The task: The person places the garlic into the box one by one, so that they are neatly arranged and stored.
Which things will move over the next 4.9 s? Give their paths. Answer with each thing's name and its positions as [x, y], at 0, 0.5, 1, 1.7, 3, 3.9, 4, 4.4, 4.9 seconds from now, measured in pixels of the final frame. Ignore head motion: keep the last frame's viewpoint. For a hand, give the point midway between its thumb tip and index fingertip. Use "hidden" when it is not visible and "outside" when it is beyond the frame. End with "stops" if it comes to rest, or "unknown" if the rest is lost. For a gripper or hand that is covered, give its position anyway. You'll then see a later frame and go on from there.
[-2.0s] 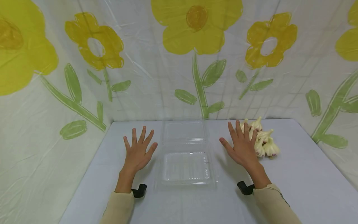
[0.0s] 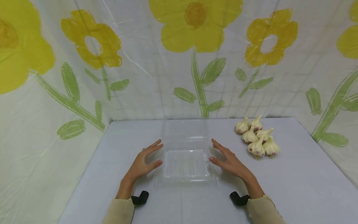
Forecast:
white garlic bulb: [271, 147] [271, 147] [271, 147] [272, 147] [273, 147] [259, 137] [252, 137] [234, 140] [216, 145]

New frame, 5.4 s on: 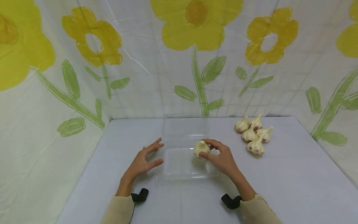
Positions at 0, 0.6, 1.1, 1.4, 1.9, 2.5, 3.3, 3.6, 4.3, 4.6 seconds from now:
white garlic bulb: [202, 150] [185, 151] [179, 153] [176, 153] [174, 153] stops
right hand: [198, 148] [181, 149] [173, 151] [170, 151] [168, 151] [170, 151] [171, 149] [172, 148] [194, 146] [214, 137]

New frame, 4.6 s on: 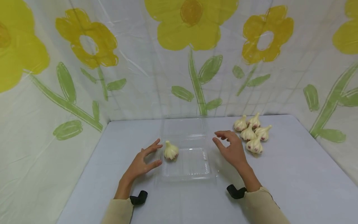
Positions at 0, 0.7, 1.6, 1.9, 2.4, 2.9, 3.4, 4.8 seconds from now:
white garlic bulb: [255, 146] [255, 146] [253, 146] [251, 146] [243, 140] [226, 138] [205, 144] [173, 166]
right hand: [212, 137] [254, 131] [252, 144] [249, 145] [242, 140] [226, 138] [204, 145] [170, 168]

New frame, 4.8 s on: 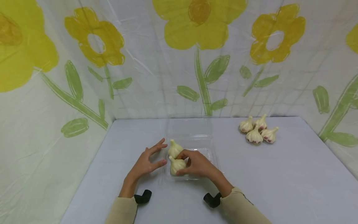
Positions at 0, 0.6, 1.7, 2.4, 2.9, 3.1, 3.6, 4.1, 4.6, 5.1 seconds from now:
right hand: [174, 168] [174, 167] [191, 153] [234, 131] [253, 133] [254, 135] [253, 134] [252, 134] [251, 135] [248, 132]

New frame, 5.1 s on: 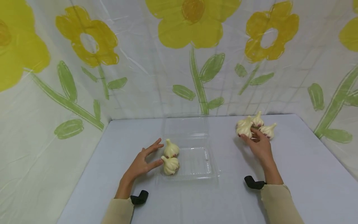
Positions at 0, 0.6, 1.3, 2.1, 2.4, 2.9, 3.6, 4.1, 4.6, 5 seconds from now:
white garlic bulb: [244, 130] [230, 128] [207, 138] [194, 147] [191, 149] [188, 150] stops
right hand: [244, 131] [231, 128] [207, 138] [193, 148] [189, 149] [186, 151] [185, 151] [185, 148] [190, 145] [191, 145]

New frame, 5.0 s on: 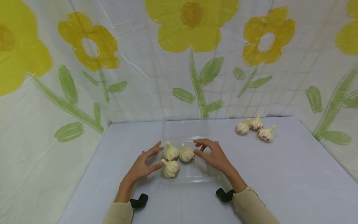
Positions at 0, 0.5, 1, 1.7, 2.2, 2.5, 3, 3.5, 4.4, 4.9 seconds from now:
white garlic bulb: [266, 134] [266, 134] [266, 134] [266, 134] [266, 134] [266, 134] [266, 133] [266, 134] [256, 135] [243, 132]
right hand: [191, 148] [200, 140] [223, 133] [258, 136] [265, 139] [268, 136] [265, 131] [264, 132] [255, 134] [243, 133]

